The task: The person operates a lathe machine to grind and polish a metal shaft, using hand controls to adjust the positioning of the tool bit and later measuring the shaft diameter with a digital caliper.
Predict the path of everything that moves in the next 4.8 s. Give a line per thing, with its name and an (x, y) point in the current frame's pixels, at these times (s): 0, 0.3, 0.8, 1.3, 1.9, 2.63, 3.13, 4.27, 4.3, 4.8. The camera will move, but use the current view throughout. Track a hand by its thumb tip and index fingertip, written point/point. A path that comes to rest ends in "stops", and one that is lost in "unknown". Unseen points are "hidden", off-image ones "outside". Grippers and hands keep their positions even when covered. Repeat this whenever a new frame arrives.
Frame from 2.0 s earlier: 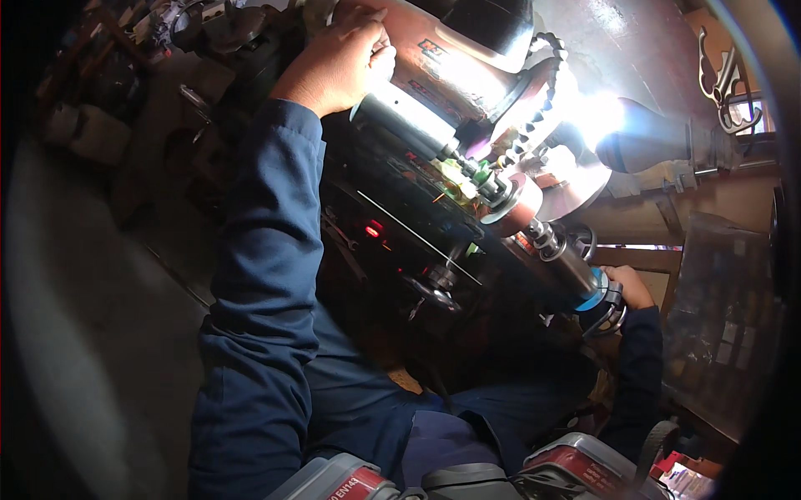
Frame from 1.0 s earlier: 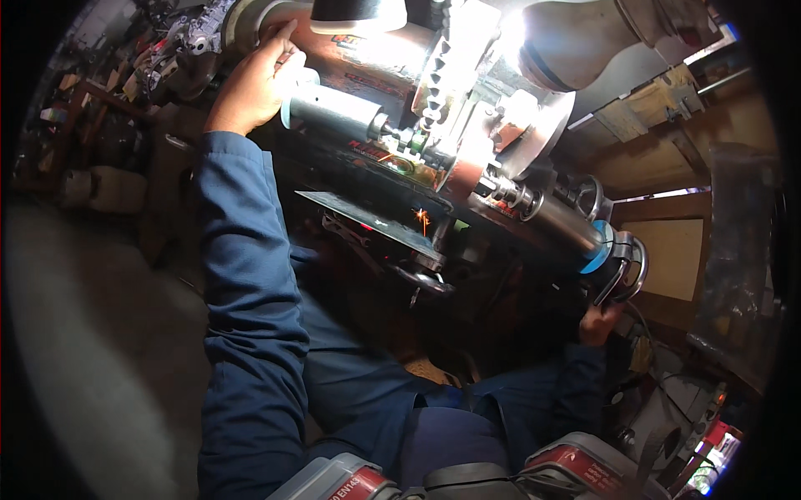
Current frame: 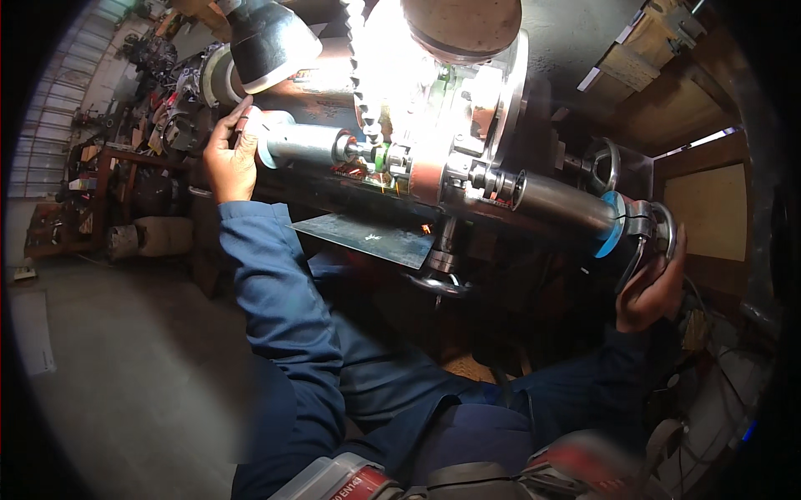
chrome spindle handwheel: (661, 235) (658, 229) (658, 244) (661, 237) (657, 222) (662, 238) (672, 245) (673, 245) (675, 245) (683, 241)
metal shaft assembly with orange collar: (429, 172) (427, 172) (426, 172) (429, 171) (435, 175) (453, 161) (470, 159) (470, 159) (473, 159) (486, 158)
left hand: (253, 119)/(250, 108) (254, 117)/(250, 108) (253, 118)/(249, 108) (254, 117)/(250, 106) (257, 117)/(251, 106) (271, 114)/(261, 98) (274, 111)/(260, 98) (259, 110)/(250, 103) stops
right hand: (665, 255)/(683, 226) (672, 220)/(668, 197) (642, 269)/(673, 258) (671, 252)/(688, 228) (662, 190)/(652, 189) (680, 214)/(672, 193) (656, 186)/(654, 204) (683, 194)/(672, 194) (680, 190)/(669, 195) (656, 198)/(658, 211)

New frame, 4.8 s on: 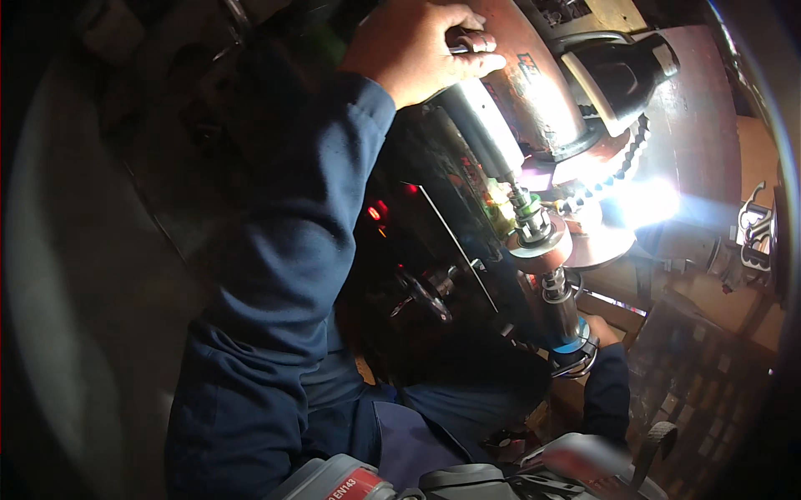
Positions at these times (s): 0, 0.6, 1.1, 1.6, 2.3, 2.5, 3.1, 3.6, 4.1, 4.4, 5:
left hand: (494, 48)/(471, 19) (503, 51)/(472, 25) (495, 48)/(478, 25) (500, 49)/(472, 18) (494, 48)/(468, 17) (496, 48)/(476, 22) (496, 48)/(472, 19) (501, 49)/(475, 20) (499, 49)/(473, 22) (491, 47)/(470, 24) (474, 42)/(473, 19)
right hand: (577, 323)/(570, 330) (599, 337)/(589, 333) (581, 368)/(593, 353) (592, 330)/(582, 326) (599, 344)/(594, 333) (594, 360)/(599, 346) (601, 337)/(592, 330) (582, 326)/(574, 330) (597, 336)/(586, 331) (600, 346)/(595, 334) (574, 370)/(589, 365)

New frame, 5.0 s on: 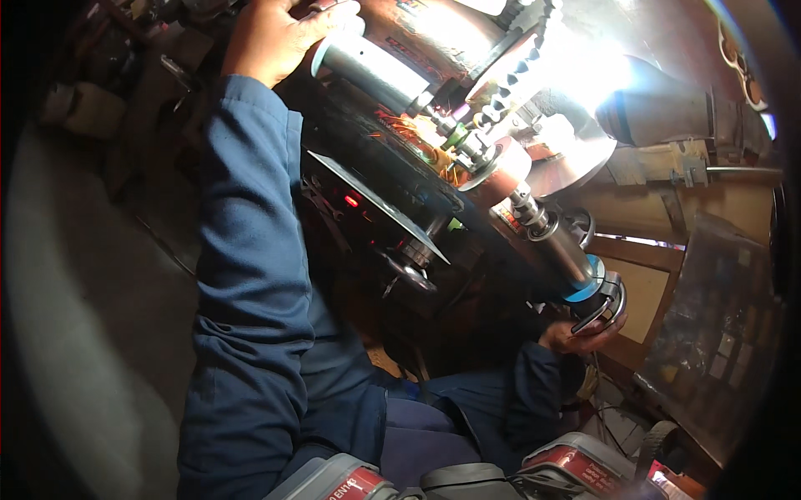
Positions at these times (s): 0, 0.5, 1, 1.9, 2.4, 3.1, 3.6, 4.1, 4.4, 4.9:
metal shaft assembly with orange collar: (497, 172) (493, 174) (495, 179) (478, 173) (479, 171) (488, 171) (475, 169) (470, 168) (479, 170) (502, 170)
left hand: (341, 10)/outside (329, 12)/outside (335, 11)/outside (324, 8)/outside stops
right hand: (601, 324)/(621, 315) (569, 323)/(592, 327) (608, 321)/(620, 309) (561, 325)/(585, 332) (573, 324)/(592, 327) (624, 286)/(623, 275) (612, 270)/(604, 268) (594, 274)/(596, 274) (600, 275)/(599, 272) (595, 325)/(617, 323)

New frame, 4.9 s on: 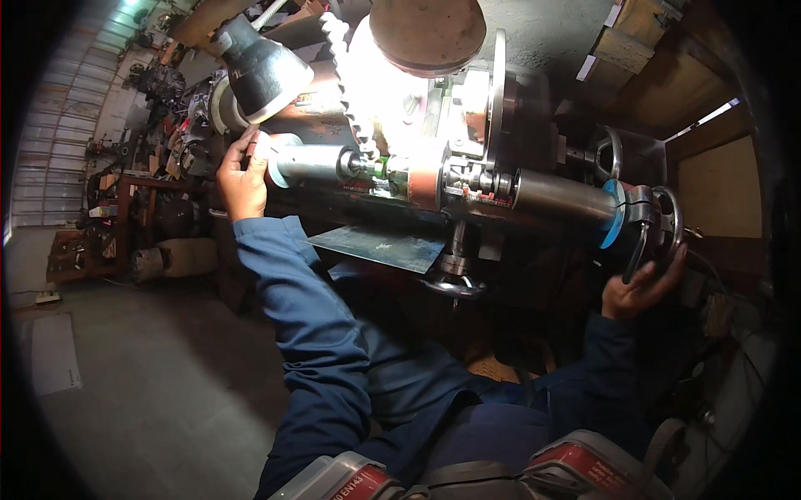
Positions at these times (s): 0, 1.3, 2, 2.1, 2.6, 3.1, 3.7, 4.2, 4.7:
right hand: (658, 258)/(688, 241) (678, 222)/(678, 193) (664, 186)/(658, 176) (665, 194)/(659, 181) (676, 229)/(673, 199) (668, 188)/(659, 179) (673, 198)/(666, 183) (675, 239)/(676, 207) (638, 261)/(670, 247)

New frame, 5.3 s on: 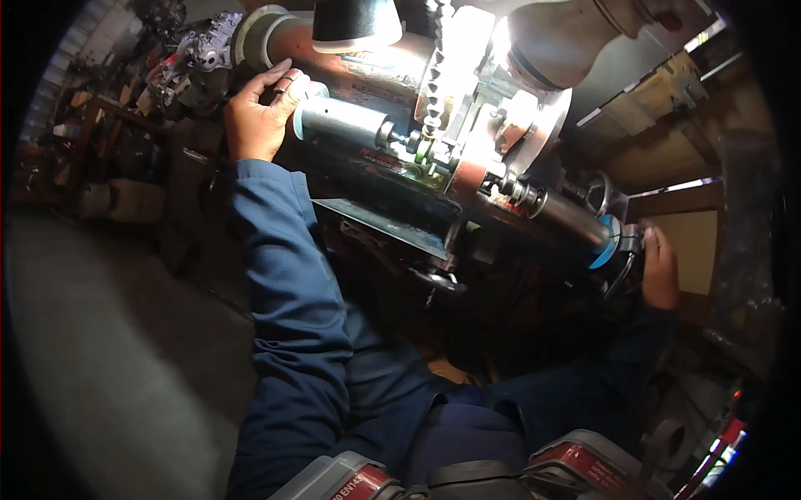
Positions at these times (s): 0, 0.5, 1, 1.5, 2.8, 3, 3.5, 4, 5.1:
chrome spindle handwheel: (643, 246) (645, 263) hidden hidden (648, 257) (646, 261) (644, 254) (643, 259) (641, 260)
left hand: (303, 79)/(292, 65) (307, 78)/(297, 64) (305, 80)/(294, 65) (308, 83)/(297, 63) (295, 81)/(291, 70) (295, 83)/(292, 71) (294, 82)/(289, 75) (294, 82)/(286, 71) (281, 88)/(275, 82)
right hand: (653, 232)/(648, 225) (649, 278)/(664, 257) unknown

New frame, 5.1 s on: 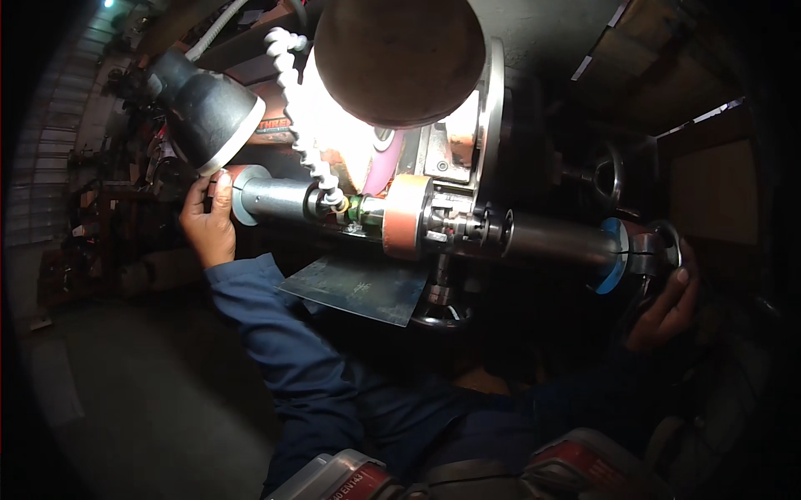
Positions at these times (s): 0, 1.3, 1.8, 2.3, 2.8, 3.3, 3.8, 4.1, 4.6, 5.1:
chrome spindle handwheel: (668, 256) (658, 265) (658, 263) (662, 261) (654, 267) (666, 262) (658, 252) (664, 262) (655, 269) (654, 270)
metal shaft assembly with orange collar: (407, 216) (401, 218) (399, 222) (405, 219) (398, 221) (405, 218) (403, 218) (405, 218) (398, 223) (391, 224)
right hand: (685, 270)/(679, 239) (660, 310)/(665, 278) (660, 312)/(666, 281) (672, 299)/(667, 267) (644, 314)/(657, 296) (672, 301)/(671, 271) (678, 234)/(664, 215) (672, 293)/(667, 261) (626, 329)/(653, 308) (615, 334)/(640, 323)

